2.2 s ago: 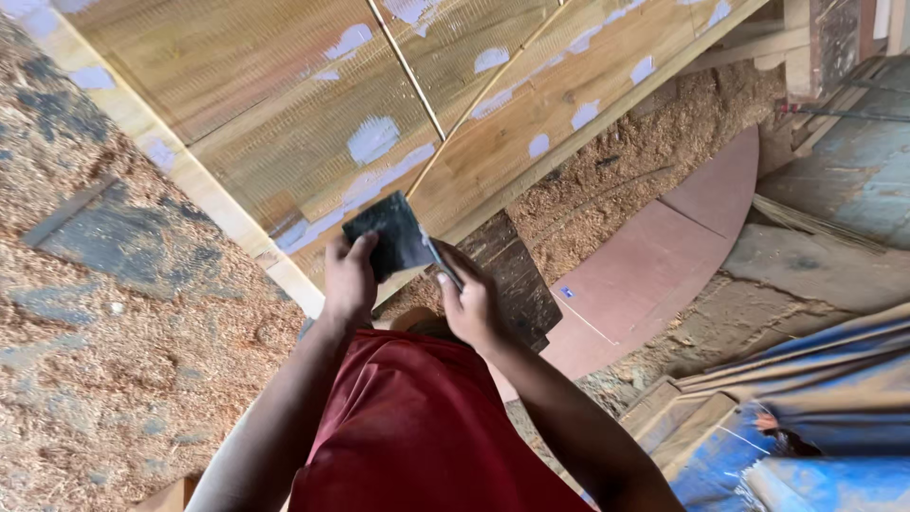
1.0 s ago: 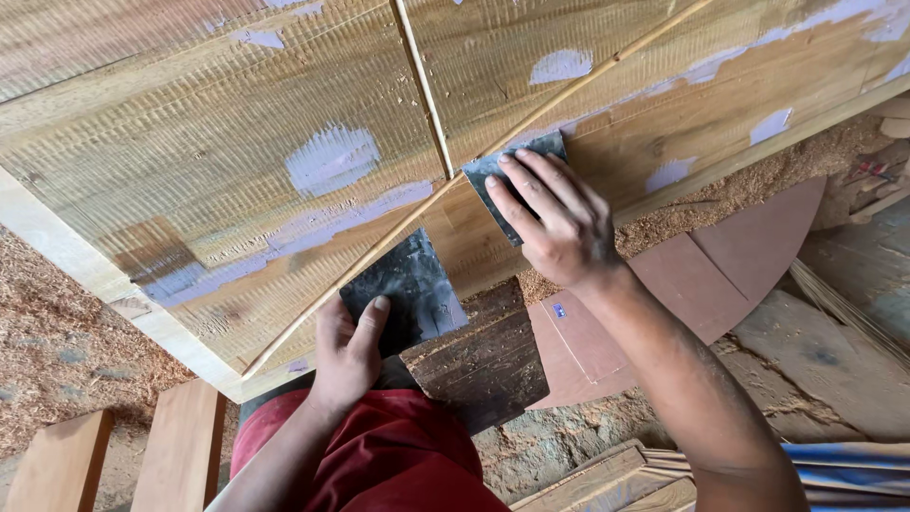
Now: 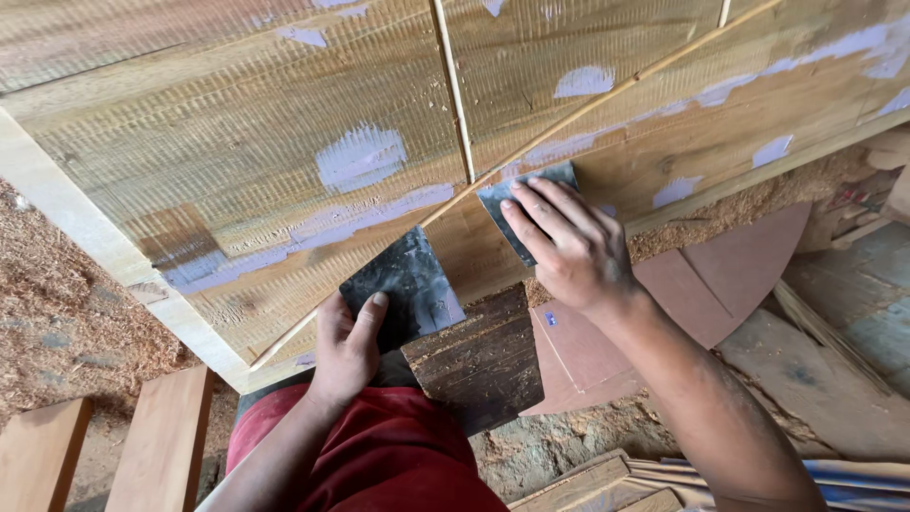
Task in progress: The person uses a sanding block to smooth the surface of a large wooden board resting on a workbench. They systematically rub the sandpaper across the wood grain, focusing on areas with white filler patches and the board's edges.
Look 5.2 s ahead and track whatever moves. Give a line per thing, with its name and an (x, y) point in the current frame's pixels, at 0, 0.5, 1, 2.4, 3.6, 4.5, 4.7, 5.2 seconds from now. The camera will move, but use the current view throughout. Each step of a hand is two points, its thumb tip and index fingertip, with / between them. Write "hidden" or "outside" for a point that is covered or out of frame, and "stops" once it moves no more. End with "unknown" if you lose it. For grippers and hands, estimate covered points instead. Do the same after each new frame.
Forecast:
dark square metal scraper: (402, 290) (367, 291) (371, 291) (387, 252) (390, 261) (442, 247) (430, 244) (360, 235)
gray rectangular metal scraper: (529, 208) (474, 219) (479, 240) (543, 177) (564, 192) (591, 175) (545, 122) (509, 18)
left hand: (381, 296)/(388, 288) (347, 301)/(352, 317) (343, 303)/(353, 295) (361, 256)/(372, 256) (362, 266)/(375, 265) (417, 248)/(423, 254) (408, 240)/(416, 256) (328, 238)/(344, 252)
right hand: (526, 206)/(501, 198) (489, 233)/(455, 214) (486, 243)/(460, 231) (555, 183)/(516, 185) (551, 203)/(526, 189) (620, 192)/(603, 150) (590, 133)/(555, 94) (528, 35)/(478, 13)

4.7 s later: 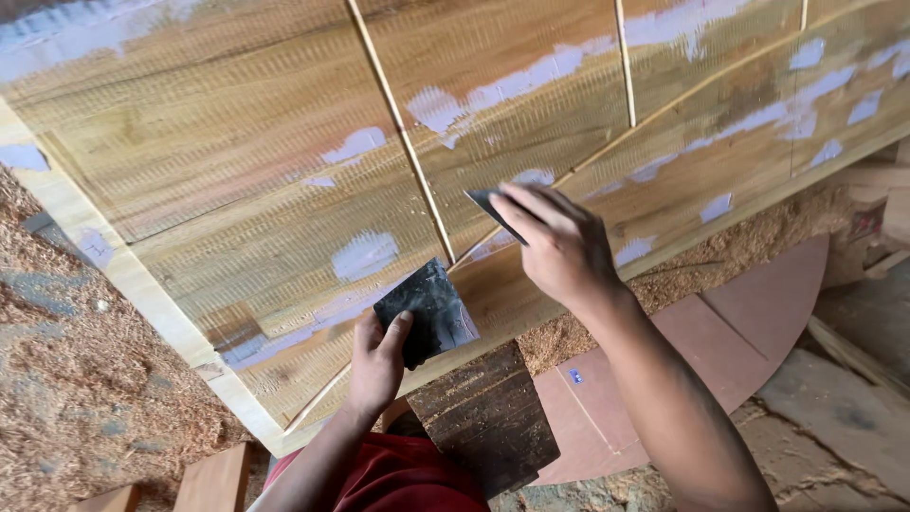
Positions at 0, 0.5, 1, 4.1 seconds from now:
dark square metal scraper: (427, 311) (370, 310) (367, 314) outside
gray rectangular metal scraper: (498, 213) (462, 148) (419, 154) (49, 453)
left hand: (408, 310)/(416, 322) (345, 314)/(358, 324) (345, 317)/(358, 332) outside
right hand: (533, 218)/(500, 194) (477, 157)/(440, 147) (433, 155)/(408, 150) outside

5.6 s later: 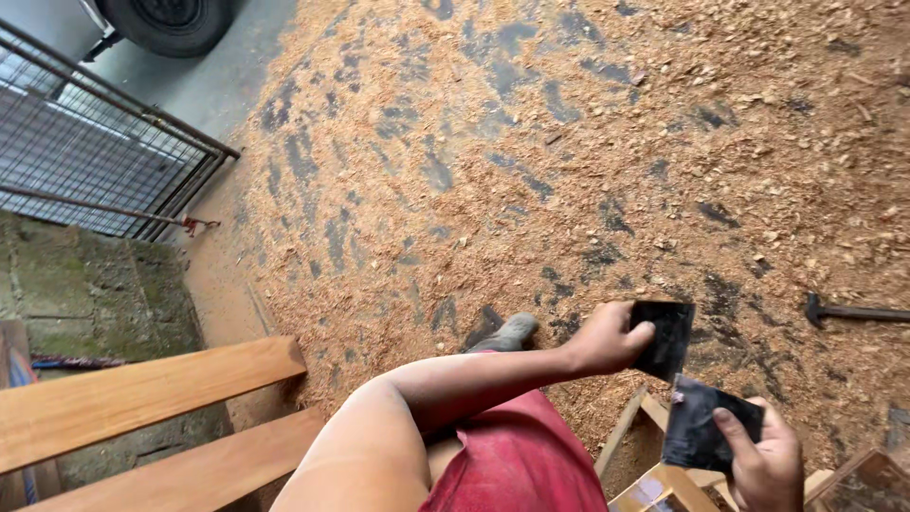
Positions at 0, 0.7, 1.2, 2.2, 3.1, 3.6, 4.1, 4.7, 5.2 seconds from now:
dark square metal scraper: (661, 337) (779, 384) outside outside outside outside outside outside outside
gray rectangular metal scraper: (711, 427) outside (644, 505) outside outside outside outside outside outside
left hand: (655, 328)/(655, 328) (785, 373)/(776, 363) outside outside outside outside outside outside outside
right hand: (725, 411)/(727, 412) outside (644, 511)/outside outside outside outside outside outside (649, 511)/outside

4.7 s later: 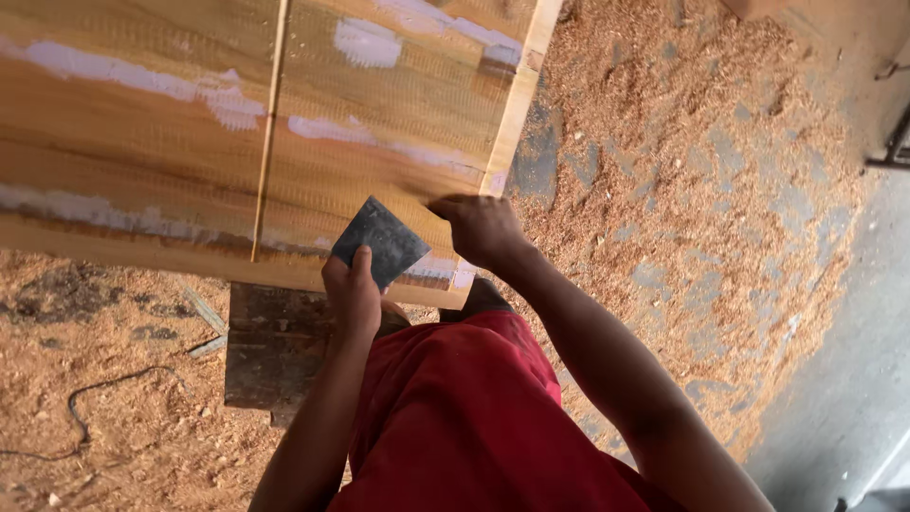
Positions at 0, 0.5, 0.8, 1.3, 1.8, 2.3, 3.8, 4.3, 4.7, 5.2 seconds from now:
dark square metal scraper: (380, 245) (424, 215) (495, 250) (514, 210) (465, 190) (451, 197) (559, 271) (529, 210) (572, 168) (571, 174)
gray rectangular metal scraper: (438, 208) (480, 268) (580, 196) (588, 200) (561, 68) (525, 95) (644, 222) (664, 162) (559, 51) (560, 48)
left hand: (364, 248)/(375, 255) (401, 215)/(407, 209) (473, 226)/(490, 220) (496, 191)/(513, 185) (448, 186)/(452, 186) (436, 196)/(440, 197) (534, 273)/(540, 259) (528, 223)/(524, 210) (565, 180)/(566, 175) (565, 188)/(572, 187)
right hand: (456, 203)/(437, 193) (484, 265)/(472, 248) (593, 181)/(576, 177) (582, 200)/(585, 195) (569, 75)/(561, 64) (542, 82)/(523, 75) (641, 214)/(627, 208) (665, 153)/(642, 160) (581, 27)/(546, 53) (572, 40)/(549, 55)

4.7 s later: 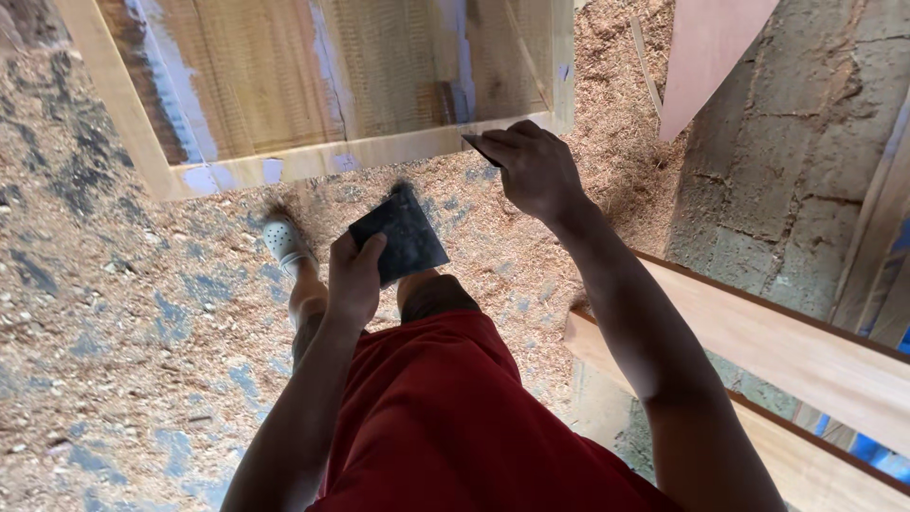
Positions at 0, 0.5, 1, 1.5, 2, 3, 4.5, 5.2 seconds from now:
dark square metal scraper: (397, 238) (391, 241) (405, 235) (449, 203) (431, 138) (554, 7) (494, 284) (430, 455)
gray rectangular metal scraper: (482, 149) (484, 156) (471, 193) (553, 204) (580, 65) (649, 38) (595, 175) (444, 402)
left hand: (383, 237)/(387, 237) (374, 243)/(380, 250) (386, 234)/(392, 234) (433, 202)/(436, 197) (414, 133)/(419, 123) (529, 13)/outside (476, 307)/(469, 263) (424, 484)/(405, 465)
right hand: (507, 157)/(475, 138) (495, 163)/(475, 150) (491, 192)/(467, 178) (553, 229)/(537, 204) (589, 80)/(569, 57) (660, 58)/(640, 30) (546, 155)/(545, 141) (407, 445)/(386, 425)

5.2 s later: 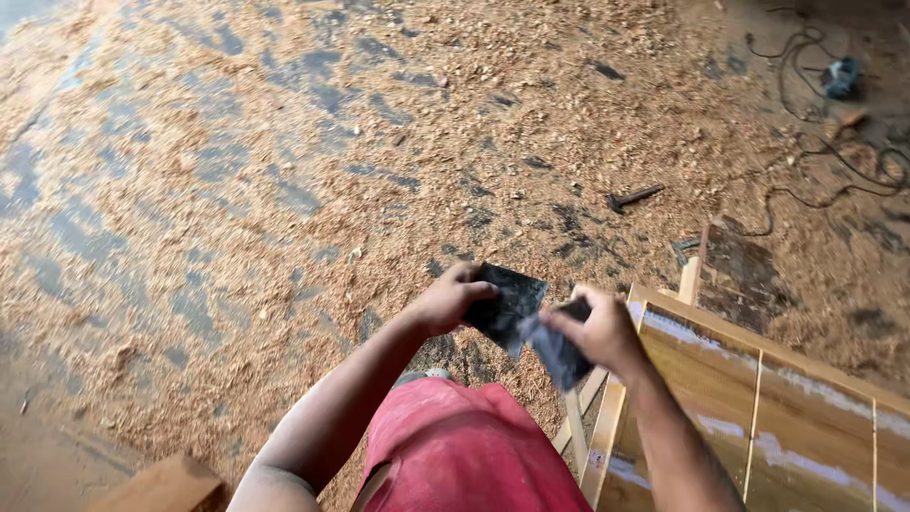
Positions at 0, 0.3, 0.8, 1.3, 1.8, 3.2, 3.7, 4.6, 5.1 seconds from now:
dark square metal scraper: (502, 306) (477, 327) (477, 325) (470, 293) hidden (455, 333) (335, 312) (320, 312) (322, 326)
gray rectangular metal scraper: (559, 344) (545, 318) (537, 329) (545, 325) (534, 288) (451, 316) (359, 303) (203, 394) (389, 306)
left hand: (496, 291)/(499, 286) (463, 305)/(467, 299) (457, 305)/(461, 295) (449, 277)/(457, 268) (480, 347)/(494, 307) (447, 372)/(443, 323) (336, 351)/(324, 302) (337, 300)/(343, 316) (317, 306)/(329, 311)
right hand: (556, 310)/(571, 309) (521, 306)/(543, 302) (515, 314)/(538, 301) (526, 304)/(560, 299) (543, 290)/(541, 282) (468, 323)/(461, 318) (370, 312)/(370, 318) (189, 436)/(206, 395) (400, 318)/(401, 299)

